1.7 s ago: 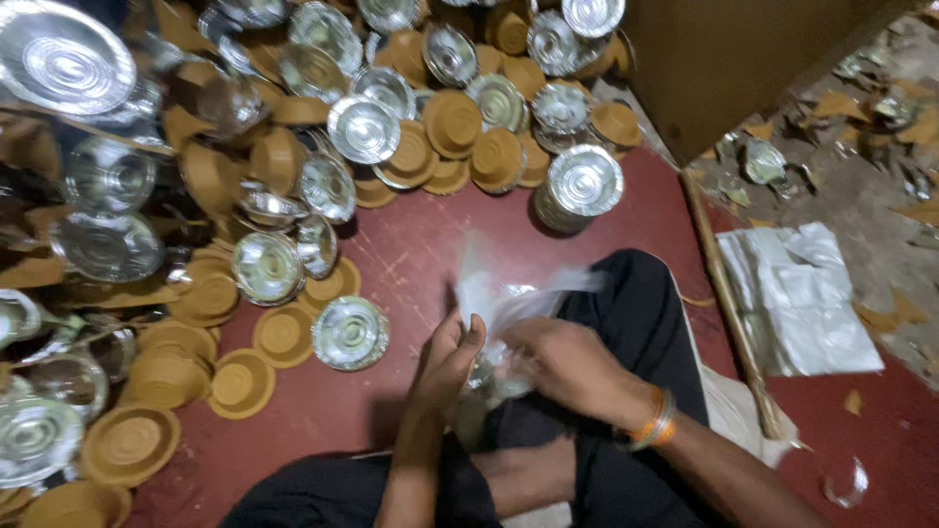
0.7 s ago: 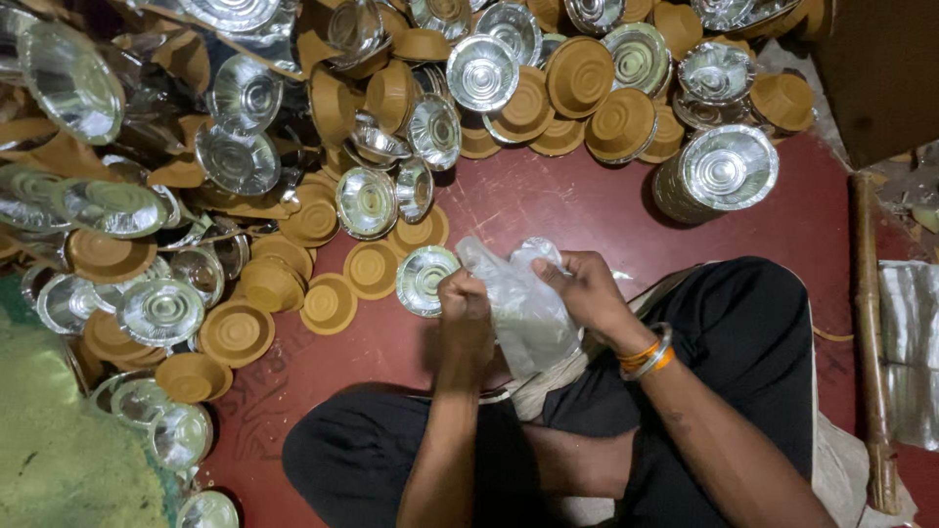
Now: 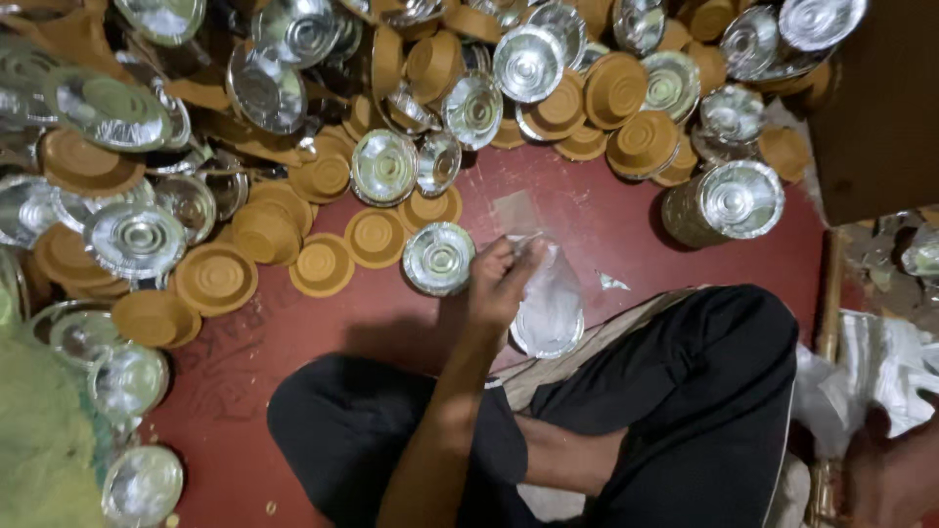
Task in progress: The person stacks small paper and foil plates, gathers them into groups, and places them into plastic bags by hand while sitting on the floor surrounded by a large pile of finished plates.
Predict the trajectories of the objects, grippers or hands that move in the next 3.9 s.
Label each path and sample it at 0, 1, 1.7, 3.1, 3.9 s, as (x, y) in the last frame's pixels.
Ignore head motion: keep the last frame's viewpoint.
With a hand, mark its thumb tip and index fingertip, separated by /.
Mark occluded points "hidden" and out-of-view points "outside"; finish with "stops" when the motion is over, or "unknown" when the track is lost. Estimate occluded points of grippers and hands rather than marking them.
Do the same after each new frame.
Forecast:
clear plastic bag: (546, 290) (596, 272) (551, 292) (559, 293) (554, 305)
clear plastic bag: (825, 399) (834, 438) stops
small stack of foil paper plates: (546, 329) (546, 329) (538, 311) (546, 311) (545, 319)
left hand: (536, 246)/(543, 247) (526, 247)/(539, 249) (517, 236)/(520, 247) (527, 245)/(519, 254) (551, 262)/(546, 262)
right hand: (816, 381)/(840, 373) (658, 220)/(636, 224) (607, 267)/(597, 255) (600, 284)/(585, 268) (554, 288)/(549, 272)

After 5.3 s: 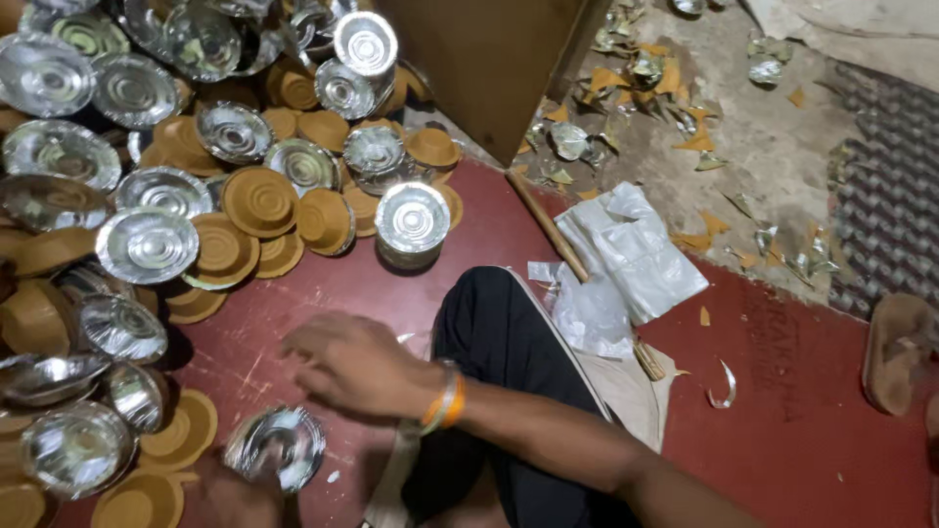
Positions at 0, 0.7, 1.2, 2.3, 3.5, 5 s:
clear plastic bag: (590, 312) (590, 312) (590, 312) (590, 312) (590, 312) (296, 429)
small stack of foil paper plates: (276, 449) (159, 505) (146, 519) (149, 517) (301, 476) (296, 489)
short stack of foil paper plates: hidden hidden hidden hidden (256, 465) (201, 523)
left hand: (277, 463)/(211, 448) (244, 481)/(139, 500) (203, 497)/(106, 512) (211, 498)/(119, 501) (212, 517)/(141, 514) (266, 429)/(274, 417)
right hand: (311, 381)/(302, 350) (249, 443)/(213, 459) (258, 447)/(215, 472) (253, 453)/(210, 462) (326, 438)/(301, 432) (301, 450)/(272, 425)

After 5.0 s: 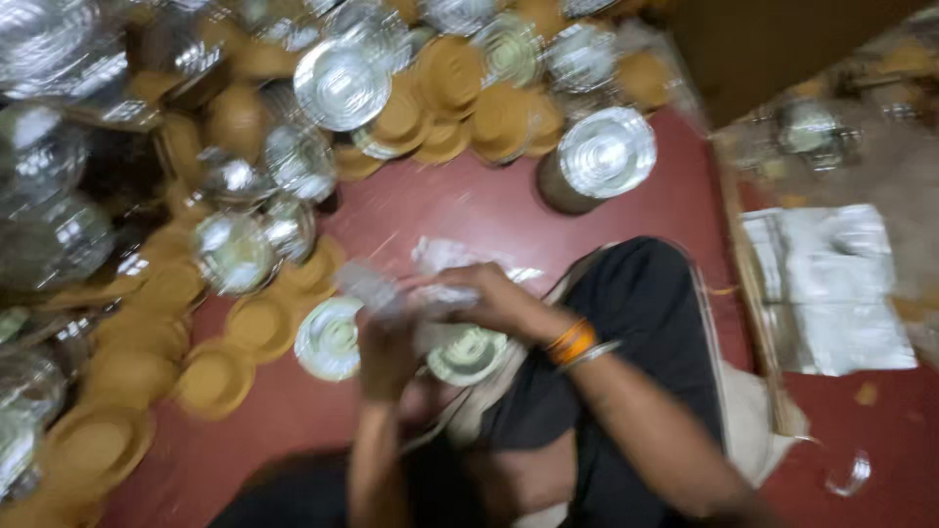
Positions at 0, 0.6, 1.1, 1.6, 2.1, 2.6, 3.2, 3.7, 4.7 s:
clear plastic bag: (418, 290) (461, 271) (423, 263) (402, 256) (417, 344) (423, 354) (428, 309) (427, 298) (450, 356)
clear plastic bag: hidden hidden hidden (700, 134) (740, 291) stops
small stack of foil paper plates: (467, 352) (467, 352) (467, 352) (467, 352) (467, 352) (467, 352) (430, 305) (428, 289) (457, 357)
left hand: (413, 281)/(420, 273) (422, 242)/(425, 239) (405, 241)/(404, 241) (353, 252)/(353, 251) (390, 278)/(395, 271) (373, 289)/(390, 288) (372, 296)/(389, 301) (414, 319)/(401, 307) (434, 286)/(430, 303)
right hand: (430, 316)/(415, 279) (458, 290)/(457, 273) (470, 259)/(489, 278) (752, 212)/(768, 200) (463, 300)/(452, 265) (435, 311)/(437, 320) (454, 306)/(443, 254) (505, 299)/(491, 280) (457, 310)/(449, 295)

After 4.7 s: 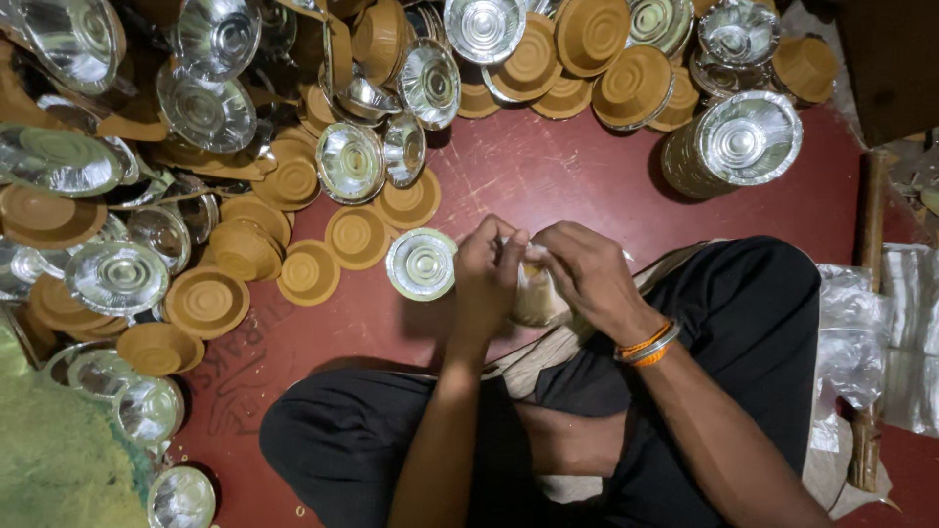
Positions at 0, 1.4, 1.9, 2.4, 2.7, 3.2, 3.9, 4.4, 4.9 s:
small stack of foil paper plates: (538, 296) (570, 301) hidden hidden hidden hidden hidden hidden hidden
short stack of foil paper plates: (421, 264) (421, 264) (421, 264) (525, 249) (784, 110) hidden hidden hidden hidden
tall stack of foil paper plates: (738, 144) (738, 144) (738, 144) (738, 144) (741, 138) (585, 210) (484, 214) (465, 213) (465, 213)
left hand: (526, 236)/(517, 251) (530, 262)/(524, 267) (473, 183)/(462, 176) (510, 240)/(496, 211) (527, 237)/(506, 208) (538, 229)/(510, 196) (508, 252)/(431, 196) (474, 238)/(408, 196) (471, 237)/(412, 192)
right hand: (541, 263)/(538, 247) (547, 248)/(545, 216) outside (541, 226)/(542, 185) (771, 133)/(794, 116) (634, 190)/(652, 157) (554, 220)/(545, 224) (535, 227)/(531, 226) (544, 233)/(522, 213)

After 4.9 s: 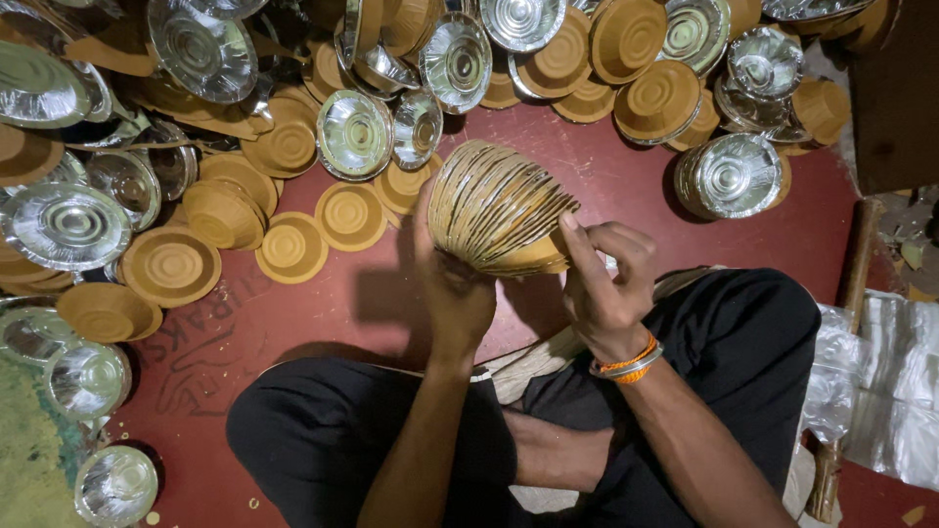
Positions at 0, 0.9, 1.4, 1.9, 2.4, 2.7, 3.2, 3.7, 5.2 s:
clear plastic bag: (832, 374) (832, 374) (832, 374) (832, 374) (832, 374) (832, 374) (816, 364) (801, 355) (552, 312)
tall stack of foil paper plates: (502, 210) (491, 213) (489, 215) (487, 217) (478, 241) (422, 260) stops
left hand: (497, 236)/(441, 175) (488, 231)/(436, 178) (494, 234)/(429, 175) (492, 234)/(431, 176) (470, 249)/(425, 195) (437, 241)/(398, 208) (524, 257)/(517, 237) (540, 249)/(537, 233) (524, 260)/(526, 255)
right hand: (577, 243)/(566, 220) (562, 248)/(558, 222) (557, 254)/(556, 237) (553, 250)/(549, 222) (546, 285)/(538, 267) (747, 342)/(772, 317) (846, 298)/(860, 301) (802, 397)/(808, 398) (556, 292)/(552, 271)

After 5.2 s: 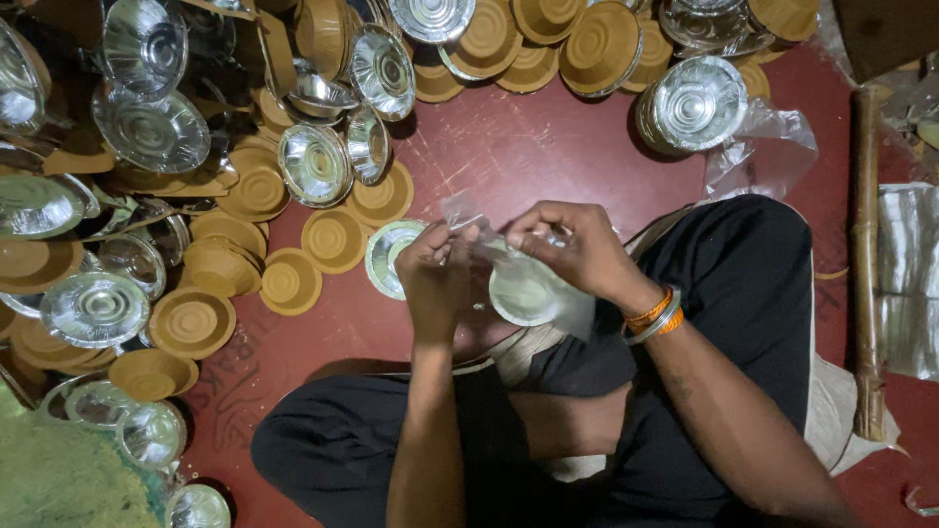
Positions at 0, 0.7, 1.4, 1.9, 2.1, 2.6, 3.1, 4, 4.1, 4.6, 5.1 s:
clear plastic bag: (521, 271) (474, 271) (491, 243) (513, 228) (488, 244) (502, 209) (488, 240) (509, 262) (518, 223) (504, 243) (528, 228)
small stack of foil paper plates: (525, 290) (525, 290) (488, 241) (498, 242) (484, 241) (492, 204) (481, 226) (508, 265) (517, 221) (514, 276) (532, 241)
left hand: (474, 228)/(478, 223) (430, 227)/(451, 223) (447, 223)/(461, 218) (486, 255)/(468, 235) (462, 243)/(460, 229) (484, 231)/(475, 240) (481, 223)/(483, 226) (477, 214)/(474, 224) (468, 209)/(465, 217) (496, 228)/(490, 228) (499, 228)/(493, 234)
right hand: (513, 251)/(507, 232) (531, 249)/(527, 254) (541, 224)/(534, 201) (562, 219)/(565, 200) (543, 263)/(531, 248) (554, 206)/(552, 217) (527, 260)/(509, 248) (541, 259)/(531, 248) (548, 268)/(541, 259) (519, 227)/(513, 220) (529, 195)/(524, 193)

